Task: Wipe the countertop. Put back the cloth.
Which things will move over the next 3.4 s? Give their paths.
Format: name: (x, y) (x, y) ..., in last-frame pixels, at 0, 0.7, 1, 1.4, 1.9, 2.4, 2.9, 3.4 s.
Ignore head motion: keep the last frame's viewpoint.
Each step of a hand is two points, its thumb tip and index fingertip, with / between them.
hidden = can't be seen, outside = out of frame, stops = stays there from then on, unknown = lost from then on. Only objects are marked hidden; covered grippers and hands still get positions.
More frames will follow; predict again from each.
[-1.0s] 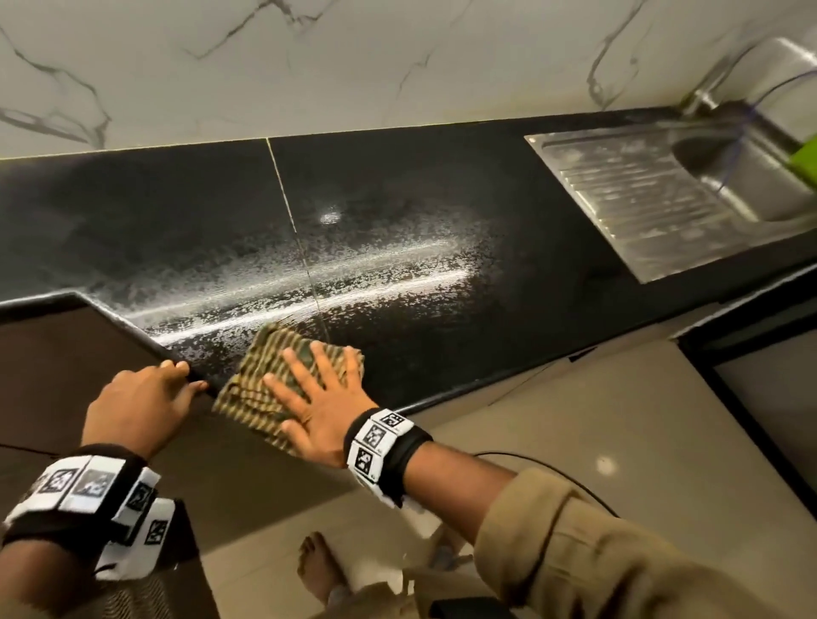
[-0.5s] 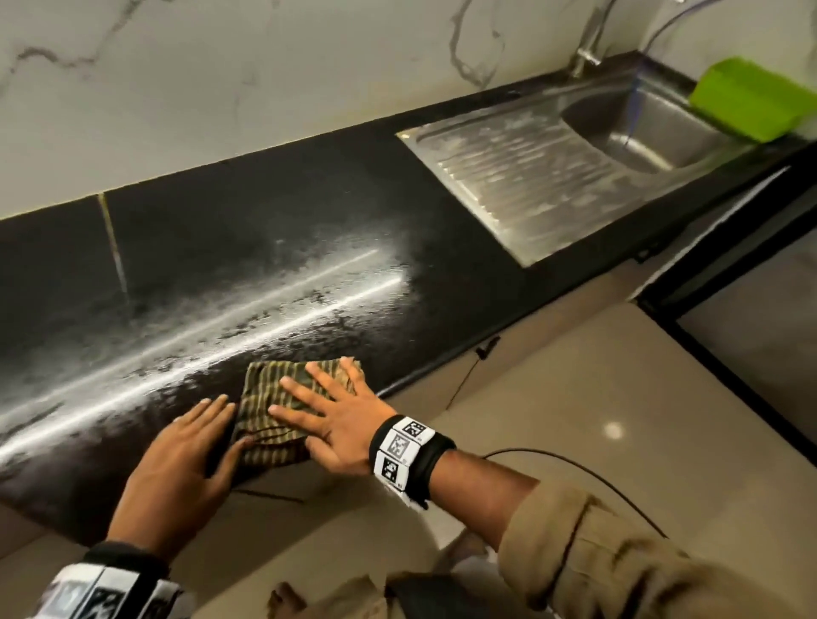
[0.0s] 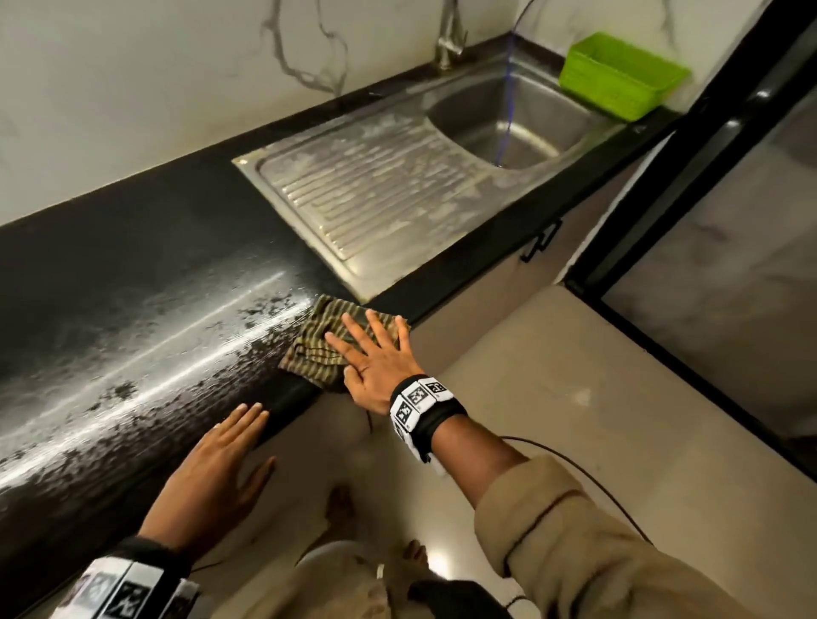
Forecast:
striped olive cloth: (334, 341) (528, 200) (574, 166) (564, 179) (364, 300) (197, 422) (195, 409) (205, 405)
left hand: (279, 463)/(268, 419) (376, 356)/(389, 329) (342, 382)/(372, 338) (360, 382)/(380, 330) (304, 427)/(296, 413) (175, 532)/(169, 500) (230, 501)/(197, 435) (176, 452)/(187, 437)
right hand: (348, 367)/(331, 330) (532, 211)/(529, 190) (576, 178)/(575, 161) (559, 196)/(562, 176) (345, 338)/(346, 294) (249, 476)/(177, 426) (227, 445)/(201, 436) (223, 371)/(198, 370)

